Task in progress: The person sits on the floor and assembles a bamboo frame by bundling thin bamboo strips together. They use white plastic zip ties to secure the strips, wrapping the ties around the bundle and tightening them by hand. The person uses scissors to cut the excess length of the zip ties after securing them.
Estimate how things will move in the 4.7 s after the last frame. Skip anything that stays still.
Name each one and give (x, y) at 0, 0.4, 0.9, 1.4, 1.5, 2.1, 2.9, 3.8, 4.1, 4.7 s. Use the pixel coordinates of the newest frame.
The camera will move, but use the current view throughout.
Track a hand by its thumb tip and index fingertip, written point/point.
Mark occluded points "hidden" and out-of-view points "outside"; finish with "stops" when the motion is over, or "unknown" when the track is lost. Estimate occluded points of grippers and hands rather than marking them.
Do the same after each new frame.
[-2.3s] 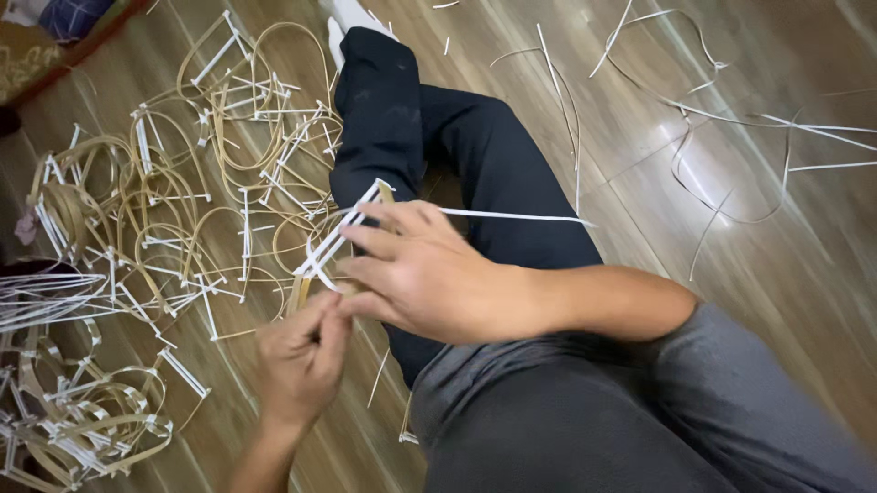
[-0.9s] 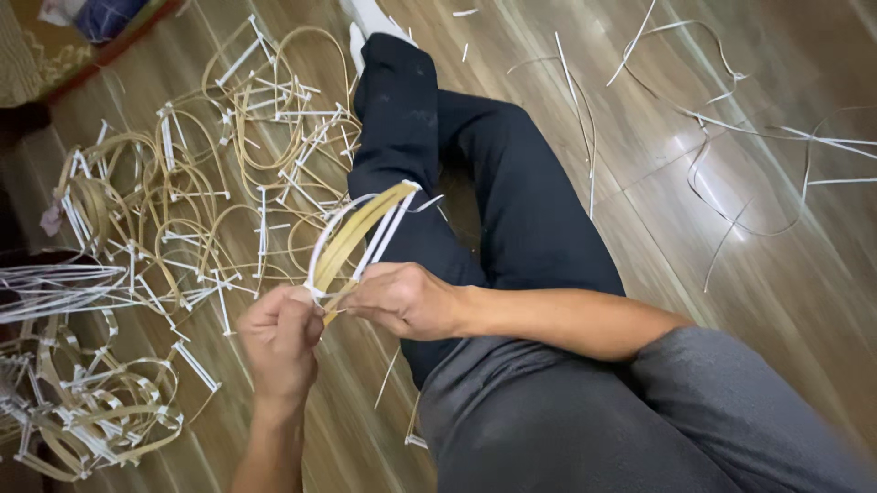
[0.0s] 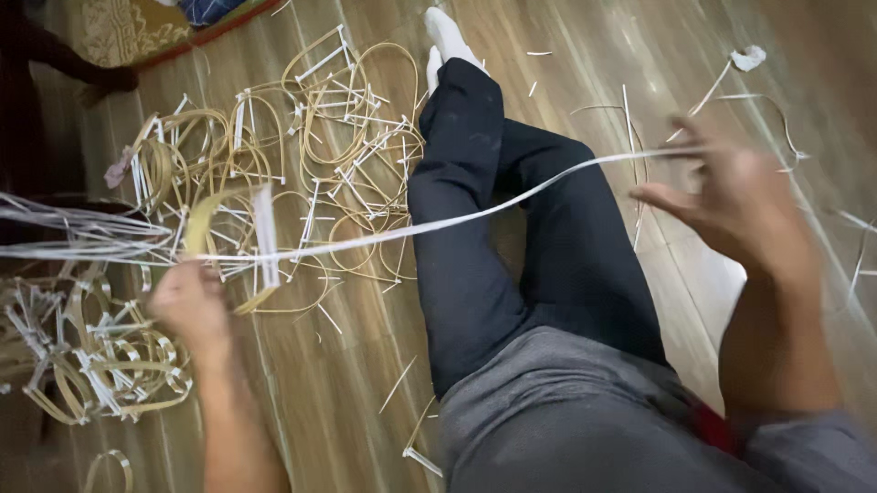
bamboo frame bundle with white crossbars: (226, 246) (365, 215) (397, 207) (465, 268) (453, 256) (358, 200) (428, 228) (360, 209) (416, 231) (463, 272)
long white plastic tie strip: (459, 219) (508, 273) (556, 268) (370, 267) (357, 252) (415, 218) (365, 222) (471, 232) (485, 319) (378, 269)
left hand: (194, 255)/(211, 266) (377, 280)/(379, 291) (365, 269)/(374, 280) (389, 304)/(411, 315) (383, 303)/(402, 310) (414, 298)/(401, 307) (381, 280)/(383, 295) (330, 256)/(329, 271) (407, 285)/(393, 297) (402, 309)/(420, 314)
right hand: (614, 200)/(638, 134) (584, 267)/(578, 202) (417, 291)/(411, 302) (345, 234)/(335, 228) (354, 240)/(341, 225) (410, 295)/(407, 284) (433, 308)/(416, 295) (474, 305)/(463, 254) (430, 303)/(423, 303) (360, 253)/(345, 239)

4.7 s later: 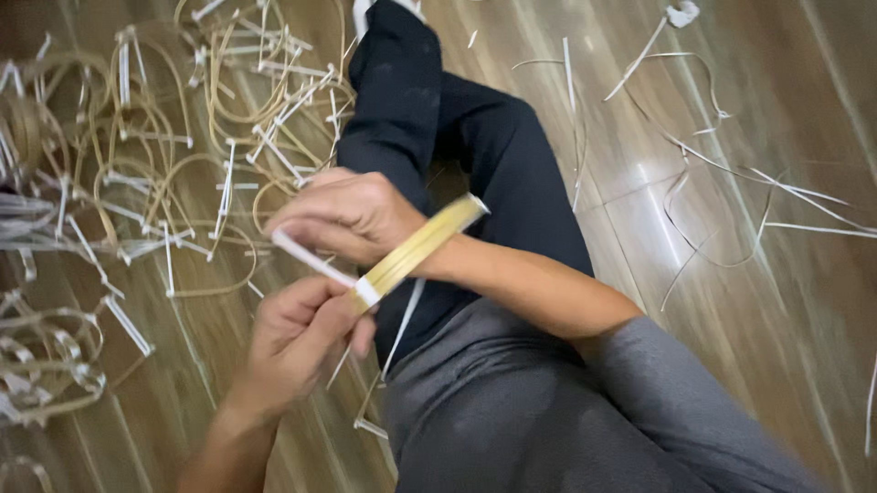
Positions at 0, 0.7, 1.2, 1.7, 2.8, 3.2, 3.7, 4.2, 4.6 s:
bamboo frame bundle with white crossbars: (415, 253) (291, 197) (275, 197) (212, 198) (353, 212) (397, 235) (374, 230) (314, 197) (361, 220)
long white plastic tie strip: (315, 260) (374, 327) (380, 397) (378, 370) (456, 344) (430, 325) (412, 330) (339, 229) (346, 243)
left hand: (349, 302)/(370, 304) (392, 284)/(382, 267) (374, 272)/(365, 268) (362, 268)/(357, 254) (323, 258)/(316, 280) (328, 294)/(341, 305) (333, 296)/(355, 294) (369, 299)/(366, 310) (309, 271)/(322, 277)
right hand: (290, 243)/(269, 228) (376, 300)/(369, 281) (390, 277)/(347, 253) (384, 297)/(398, 271) (376, 281)/(372, 306) (345, 261)/(341, 278) (344, 276)/(332, 261) (340, 295)/(318, 249) (372, 293)/(362, 251)

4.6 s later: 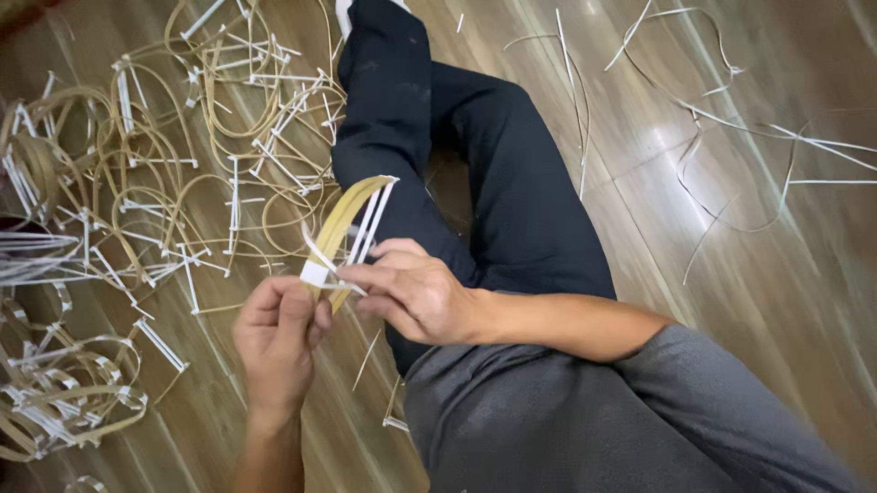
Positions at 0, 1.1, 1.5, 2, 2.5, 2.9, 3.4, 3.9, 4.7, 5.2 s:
bamboo frame bundle with white crossbars: (347, 233) (343, 223) (363, 247) (397, 267) (368, 309) (354, 314) (366, 257) (372, 263) (368, 272) (376, 272)
long white plastic tie strip: (326, 260) (433, 289) (512, 263) (470, 252) (334, 290) (260, 287) (292, 233) (358, 219) (418, 377) (340, 224)
left hand: (299, 288)/(314, 293) (313, 279)/(315, 290) (343, 311)/(343, 310) (322, 322)/(347, 326) (350, 317)/(369, 324) (319, 302)/(335, 303) (301, 284)/(325, 287) (352, 277)/(347, 256) (357, 276)/(339, 264) (366, 278)/(344, 264)
right hand: (359, 305)/(341, 267) (456, 274)/(441, 235) (375, 315)/(368, 322) (296, 295)/(282, 286) (387, 338)/(372, 295) (342, 300)/(326, 293) (365, 295)/(359, 292) (377, 285)/(368, 283) (375, 245)/(358, 214) (341, 245)/(315, 208)

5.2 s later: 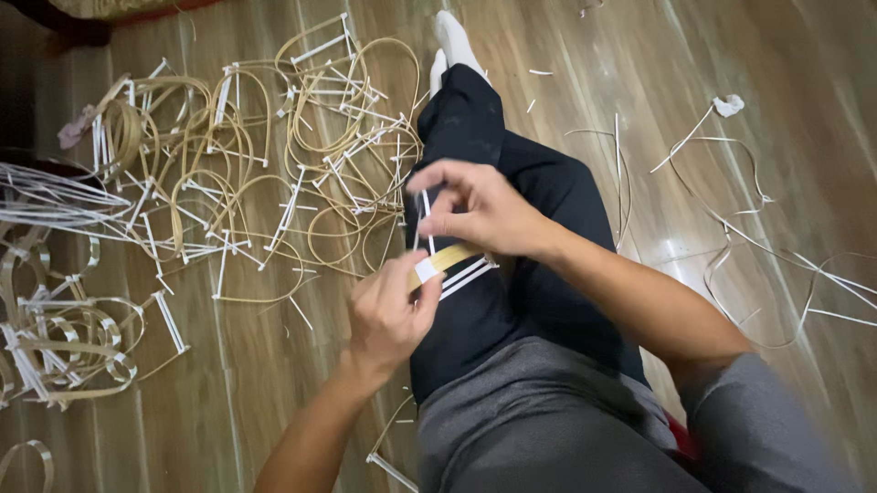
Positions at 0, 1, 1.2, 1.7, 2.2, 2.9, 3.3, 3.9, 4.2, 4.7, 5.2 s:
bamboo frame bundle with white crossbars: (445, 267) (414, 269) (413, 273) (447, 270) (443, 270) (443, 273) (455, 287) (455, 285) (458, 282) (414, 294) (422, 287)
long white plastic tie strip: (426, 219) (444, 190) (443, 199) (435, 231) (359, 184) (422, 275) (443, 294) (439, 295) (407, 256) (428, 202) (445, 199)
left hand: (435, 271)/(422, 252) (411, 281)/(404, 255) (407, 289)/(402, 269) (397, 288)/(400, 305) (392, 287)/(397, 286) (416, 288)/(405, 271) (433, 295)/(426, 282) (432, 293)/(427, 280) (432, 297)/(425, 282) (414, 299)/(399, 281) (416, 298)/(407, 281)
right hand: (423, 236)/(409, 202) (431, 289)/(438, 229) (434, 286)/(443, 239) (424, 338)/(420, 319) (410, 326)/(405, 317) (467, 348)/(441, 328) (416, 283)/(391, 274) (408, 284)/(383, 274) (402, 270)/(383, 234) (430, 312)/(412, 256) (443, 306)/(423, 260)

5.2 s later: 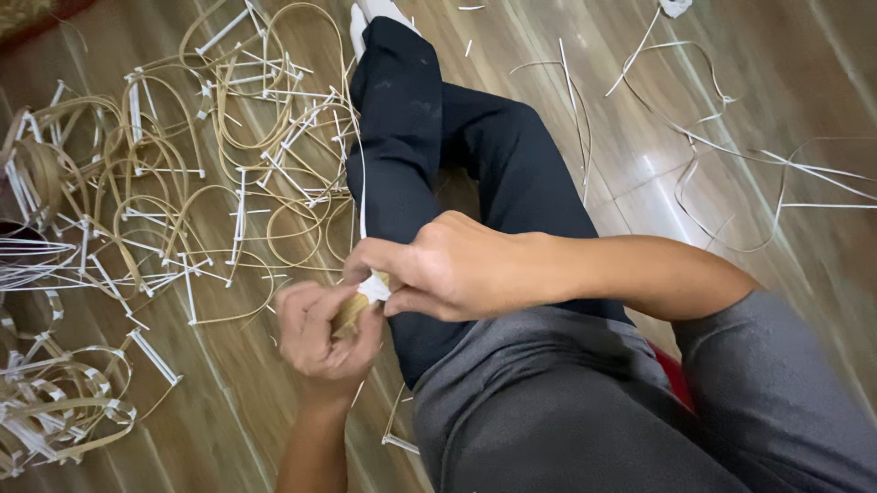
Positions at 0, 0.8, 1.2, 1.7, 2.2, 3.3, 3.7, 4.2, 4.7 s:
bamboo frame bundle with white crossbars: (364, 296) (349, 302) (383, 285) (384, 282) (398, 299) (386, 276) (396, 280) (383, 310) (393, 307)
long white plastic tie strip: (363, 199) (330, 218) (358, 206) (546, 323) (601, 354) (494, 255) (487, 211) (411, 287) (491, 244)
left hand: (368, 303)/(350, 290) (366, 301)/(346, 285) (378, 296)/(356, 281) (370, 292)/(351, 282) (407, 295)/(389, 283) (370, 284)/(351, 274) (388, 290)/(370, 277) (403, 301)/(384, 289) (405, 301)/(388, 288)
right hand: (386, 316)/(351, 273) (366, 315)/(331, 274) (421, 329)/(382, 293) (562, 126)/(568, 41) (420, 304)/(392, 253) (551, 269)/(539, 248) (479, 278)/(472, 257) (373, 279)/(360, 245) (392, 276)/(372, 232)

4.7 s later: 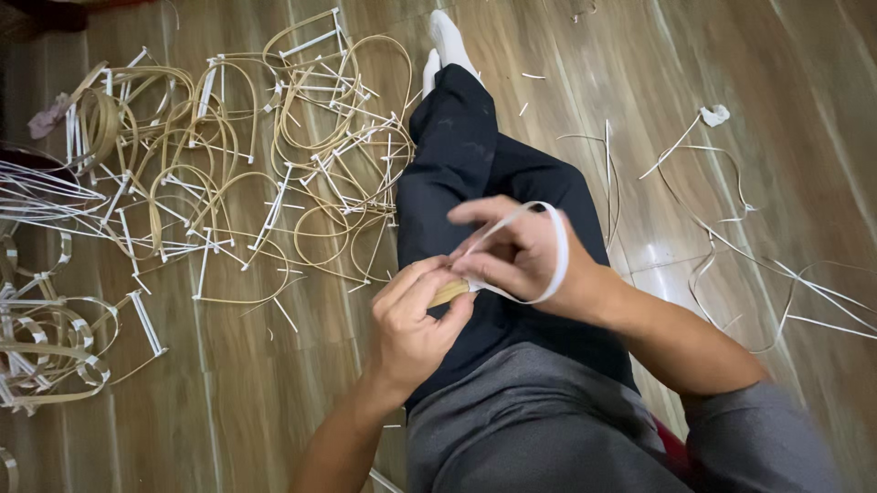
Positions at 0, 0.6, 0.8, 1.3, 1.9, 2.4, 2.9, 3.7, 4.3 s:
bamboo frame bundle with white crossbars: (455, 289) (452, 282) (454, 280) (462, 279) (469, 276) stops
long white plastic tie strip: (559, 246) (573, 342) (578, 250) (587, 256) (585, 275) (607, 280) (626, 320) (601, 336) (589, 315)
right hand: (464, 258)/(457, 217) (489, 272)/(490, 242) (485, 288)/(487, 262) (489, 287)/(498, 260) (487, 302)/(487, 275) (485, 291)/(495, 265) (489, 291)/(495, 270) (484, 297)/(490, 281) (482, 290)/(490, 271)

